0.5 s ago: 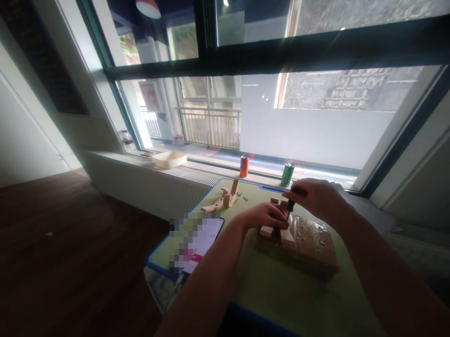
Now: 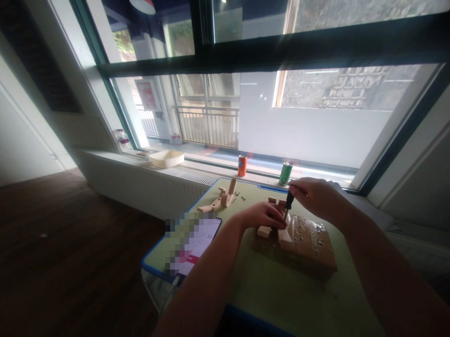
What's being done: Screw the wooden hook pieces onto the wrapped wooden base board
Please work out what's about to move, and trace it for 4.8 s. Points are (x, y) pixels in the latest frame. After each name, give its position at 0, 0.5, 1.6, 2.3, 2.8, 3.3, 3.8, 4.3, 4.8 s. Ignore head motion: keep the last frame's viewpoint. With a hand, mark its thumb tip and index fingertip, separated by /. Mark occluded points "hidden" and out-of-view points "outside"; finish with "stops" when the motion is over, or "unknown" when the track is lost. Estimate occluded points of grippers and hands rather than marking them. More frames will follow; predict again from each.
black-handled screwdriver: (288, 204) (287, 206) (287, 206) (292, 207) (289, 205) (287, 210) (288, 210) (289, 208) (323, 198)
left hand: (284, 230)/(287, 226) (284, 230)/(287, 225) (283, 230)/(287, 226) (283, 229)/(287, 224) (290, 219)/(291, 213) (289, 216)/(287, 214) (286, 215)/(288, 212) (279, 203)/(282, 205) (273, 199)/(276, 202)
right hand: (293, 189)/(287, 190) (289, 190)/(285, 188) (289, 190)/(288, 194) (295, 192)/(295, 200) (289, 191)/(294, 195) (284, 195)/(296, 199) (285, 196)/(293, 200) (285, 195)/(299, 202) (332, 178)/(328, 190)

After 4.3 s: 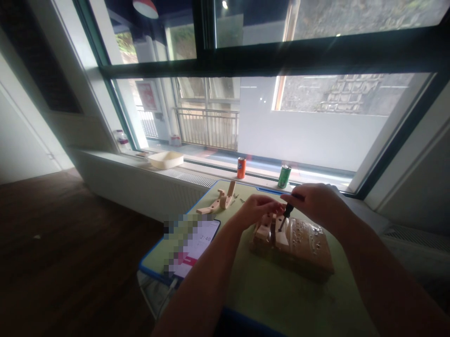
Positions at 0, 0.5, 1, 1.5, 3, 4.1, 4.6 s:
black-handled screwdriver: (288, 211) (320, 200) (334, 235) (329, 240) (342, 237) (337, 252) (315, 235)
curved wooden hook piece: (229, 196) (229, 196) (229, 196) (229, 196) (232, 191) (289, 232) (300, 247)
left hand: (278, 205)/(280, 208) (272, 202)/(275, 205) (281, 212)/(278, 208) (282, 219)/(280, 213) (231, 200)/(235, 199) (283, 207)/(286, 197) (293, 218)/(294, 206)
right hand: (283, 197)/(297, 205) (329, 181)/(325, 193) (332, 217)/(329, 226) (322, 219)/(321, 232) (337, 218)/(340, 227) (322, 223)/(316, 227) (300, 235)/(296, 233)

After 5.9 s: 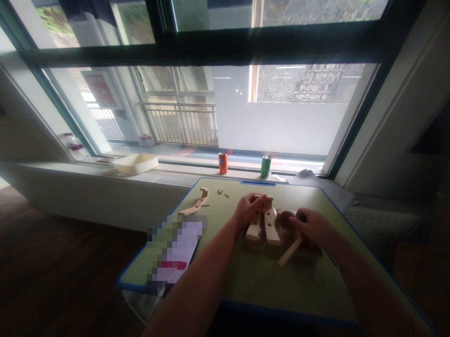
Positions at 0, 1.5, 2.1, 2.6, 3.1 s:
black-handled screwdriver: (302, 218) (292, 211) (316, 212) (315, 218) (312, 217)
curved wooden hook piece: (292, 242) (286, 226) stops
left hand: (265, 198)/(265, 200) (262, 196)/(262, 201) (241, 194)/(242, 192) (238, 199)/(230, 194) unknown
right hand: (290, 220)/(297, 225) (285, 212)/(289, 215) (310, 202)/(312, 197) (304, 207)/(304, 202) (304, 206)/(306, 203)

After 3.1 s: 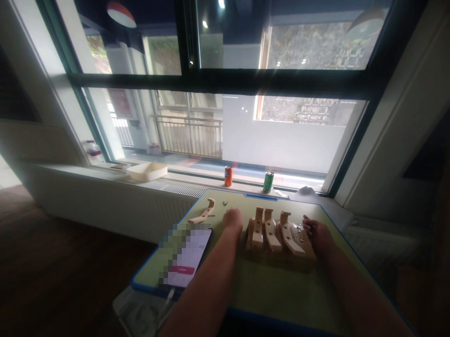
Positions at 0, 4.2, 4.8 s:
curved wooden hook piece: (288, 237) (282, 243) (283, 245)
right hand: (305, 221)/(307, 218) (295, 219)/(292, 221) (289, 224)/(285, 224)

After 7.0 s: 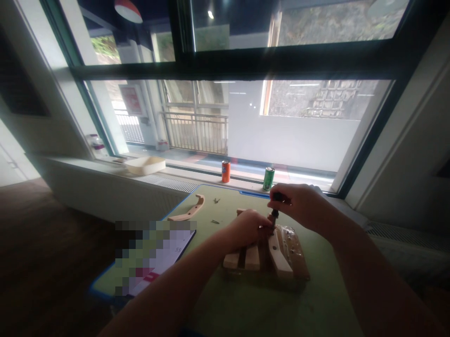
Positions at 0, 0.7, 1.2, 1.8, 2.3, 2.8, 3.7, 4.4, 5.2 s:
left hand: (272, 233)/(275, 233) (273, 232)/(276, 231) (272, 232)/(276, 230) (272, 235)/(276, 231) (272, 235)/(276, 231) (275, 230)/(277, 228) (274, 226)/(275, 226) (272, 235)/(275, 226) (279, 217)/(281, 210)
right hand: (271, 206)/(274, 203) (271, 210)/(271, 205) (275, 204)/(271, 200) (282, 200)/(278, 192) (280, 200)/(293, 208) (278, 201)/(274, 194) (276, 198)/(266, 191) (271, 201)/(283, 204) (280, 199)/(276, 203)

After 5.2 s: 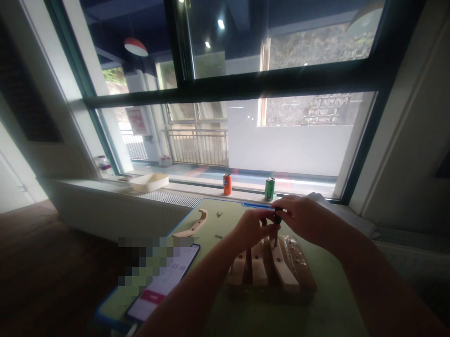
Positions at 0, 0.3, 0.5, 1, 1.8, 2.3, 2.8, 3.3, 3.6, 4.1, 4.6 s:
left hand: (280, 230)/(281, 222) (281, 231)/(282, 224) (281, 232)/(282, 227) (282, 240)/(281, 229) (279, 235)/(278, 226) (279, 234)/(276, 226) (279, 234)/(278, 229) (277, 234)/(279, 234) (275, 234)/(280, 231) (278, 233)/(281, 229) (279, 233)/(279, 231)
right hand: (279, 212)/(275, 215) (273, 212)/(283, 214) (275, 216)/(272, 217) (271, 219)/(275, 224) (268, 219)/(270, 218) (267, 218)/(270, 214) (266, 220)/(279, 218) (273, 224)/(281, 215) (282, 217)/(275, 210) (271, 220)/(274, 213) (269, 220)/(264, 217)

